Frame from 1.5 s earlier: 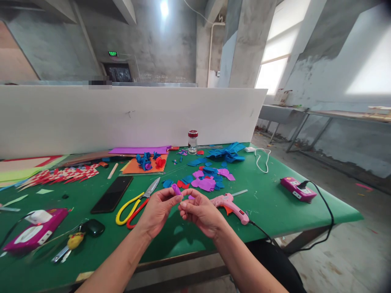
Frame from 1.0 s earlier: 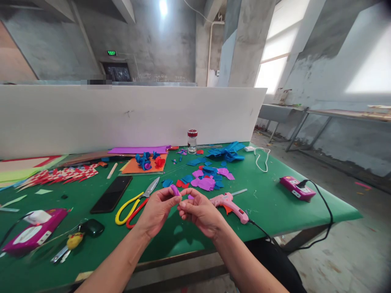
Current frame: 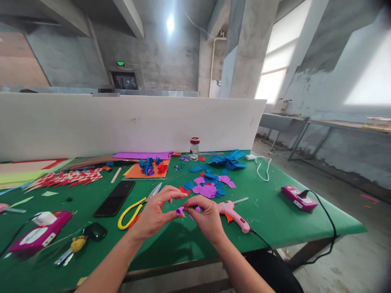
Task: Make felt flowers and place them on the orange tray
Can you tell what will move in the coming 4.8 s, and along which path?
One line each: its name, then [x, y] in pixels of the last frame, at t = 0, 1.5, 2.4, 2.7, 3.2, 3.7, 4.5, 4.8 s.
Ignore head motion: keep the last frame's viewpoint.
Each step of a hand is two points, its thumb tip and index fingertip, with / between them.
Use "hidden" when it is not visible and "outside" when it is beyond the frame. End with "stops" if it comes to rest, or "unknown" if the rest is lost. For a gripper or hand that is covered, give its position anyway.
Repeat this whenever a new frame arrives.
purple felt flower bud on stem: [180, 212] [181, 197] [182, 202] [183, 201] [185, 196] [184, 198] [181, 202] [182, 199]
left hand: [184, 211]/[188, 197] [187, 203]/[183, 203] [184, 212]/[182, 213] [181, 202]/[182, 209] [181, 204]/[180, 206] [179, 211]/[185, 207] [184, 214]/[182, 217] [186, 207]/[181, 213]
right hand: [184, 208]/[183, 209] [181, 208]/[183, 211] [182, 223]/[185, 222] [184, 219]/[186, 220] [187, 215]/[189, 216] [184, 215]/[187, 216] [184, 225]/[184, 225] [182, 219]/[185, 218]

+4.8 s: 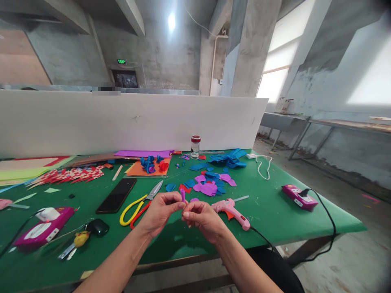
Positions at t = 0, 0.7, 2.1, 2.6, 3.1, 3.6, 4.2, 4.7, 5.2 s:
purple felt flower bud on stem: [183, 195] [183, 193] [185, 188] [189, 198] [193, 197] [192, 194] [191, 194] [188, 208] [189, 206]
left hand: [187, 204]/[182, 209] [186, 203]/[186, 200] [188, 200]/[188, 202] [191, 202]/[193, 204] [191, 203]/[193, 202] [196, 204]/[192, 208] [196, 204]/[193, 206] [188, 203]/[191, 204] [190, 204]/[193, 206]
right hand: [183, 215]/[186, 214] [184, 211]/[186, 212] [187, 204]/[190, 201] [187, 200]/[189, 199] [190, 201]/[189, 203] [189, 203]/[189, 202] [189, 202]/[190, 197] [188, 206]/[184, 204] [191, 205]/[188, 206]

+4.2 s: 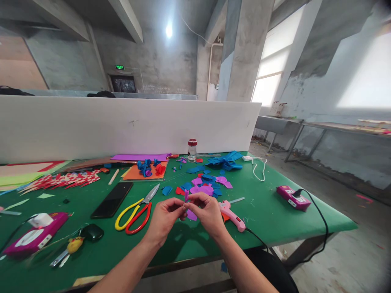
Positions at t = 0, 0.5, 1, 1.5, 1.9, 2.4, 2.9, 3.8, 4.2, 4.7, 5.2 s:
purple felt flower bud on stem: [186, 197] [183, 211] [185, 209] [186, 209] [185, 210] [185, 211] [185, 211] [186, 203] [188, 200] [187, 196] [182, 197]
right hand: [185, 204]/[186, 200] [184, 208]/[180, 206] [186, 207]/[183, 208] [186, 208]/[183, 208] [186, 208]/[183, 209] [186, 209]/[183, 209] [186, 209]/[183, 210] [187, 205]/[183, 205] [188, 204]/[183, 205] [188, 203]/[188, 203] [185, 204]/[185, 208]

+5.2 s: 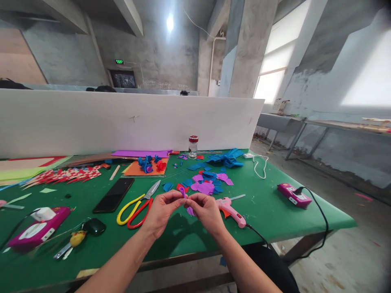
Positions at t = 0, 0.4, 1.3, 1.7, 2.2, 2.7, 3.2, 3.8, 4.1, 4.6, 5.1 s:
purple felt flower bud on stem: [183, 193] [184, 191] [172, 199] [179, 197] [174, 196] [181, 203] [183, 204] stops
pink hot glue gun: [229, 208] [229, 208] [229, 208] [229, 208] [229, 208] [226, 207] [225, 203] [218, 211] [214, 212] [211, 215] [211, 215]
purple felt petal: [191, 211] [191, 211] [191, 211] [191, 209] [187, 210] [188, 216] [185, 220] stops
left hand: [188, 200]/[186, 200] [188, 199]/[186, 201] [188, 204]/[188, 198] [188, 204]/[186, 199] [190, 204]/[187, 202] [191, 211]/[188, 214] [190, 213]/[187, 216] [187, 217]/[185, 219] stops
right hand: [186, 200]/[186, 204] [186, 203]/[185, 205] [190, 205]/[189, 207] [196, 205]/[191, 206] [191, 205]/[192, 206] [235, 202]/[238, 208] [232, 207]/[235, 212] [218, 218]/[219, 217] [215, 221]/[214, 219] [214, 223]/[214, 224] [213, 224]/[213, 224]

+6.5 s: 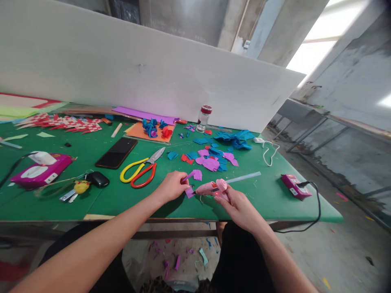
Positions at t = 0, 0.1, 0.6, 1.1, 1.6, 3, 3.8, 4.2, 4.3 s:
purple felt flower bud on stem: [187, 177] [187, 177] [187, 177] [187, 177] [187, 177] [187, 177] [187, 176] [183, 167] [180, 165]
pink hot glue gun: [215, 189] [215, 189] [216, 188] [216, 189] [214, 190] [216, 188] [228, 180] stops
purple felt petal: [189, 192] [190, 192] [190, 192] [189, 193] [189, 192] [190, 192] [190, 192] [190, 185] [188, 182]
left hand: [188, 186]/[186, 189] [188, 187]/[186, 189] [188, 187]/[186, 189] [188, 187]/[186, 189] [188, 187]/[186, 189] [189, 187]/[187, 189] [190, 187]/[187, 188] [192, 179]/[185, 180] [190, 177]/[183, 177]
right hand: [218, 196]/[215, 196] [218, 196]/[214, 195] [219, 195]/[215, 194] [219, 196]/[216, 194] [216, 197]/[216, 198] [218, 193]/[213, 188] [231, 184]/[227, 184] [232, 181]/[233, 191] [230, 182]/[233, 193]

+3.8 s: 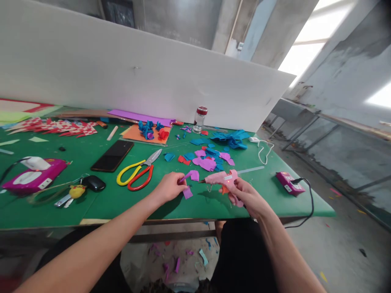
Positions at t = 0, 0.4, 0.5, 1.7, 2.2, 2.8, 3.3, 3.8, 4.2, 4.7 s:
purple felt flower bud on stem: [185, 177] [180, 169] [177, 166] [184, 154] [189, 158] [192, 163] stops
pink hot glue gun: [225, 180] [227, 180] [226, 181] [242, 183] stops
purple felt petal: [188, 193] [188, 186] [186, 183] [203, 159] [199, 159] [199, 162] stops
left hand: [188, 188]/[185, 189] [189, 180]/[183, 181] [188, 178]/[180, 178] [185, 162]/[182, 164] [191, 168]/[186, 173] [195, 173]/[189, 177] stops
right hand: [227, 183]/[224, 184] [228, 181]/[230, 191] [227, 182]/[230, 192] [205, 158]/[201, 166] [202, 159]/[197, 168] [201, 160]/[196, 173] [201, 161]/[197, 173] [201, 161]/[199, 175] [201, 162]/[198, 174] [201, 162]/[192, 170]

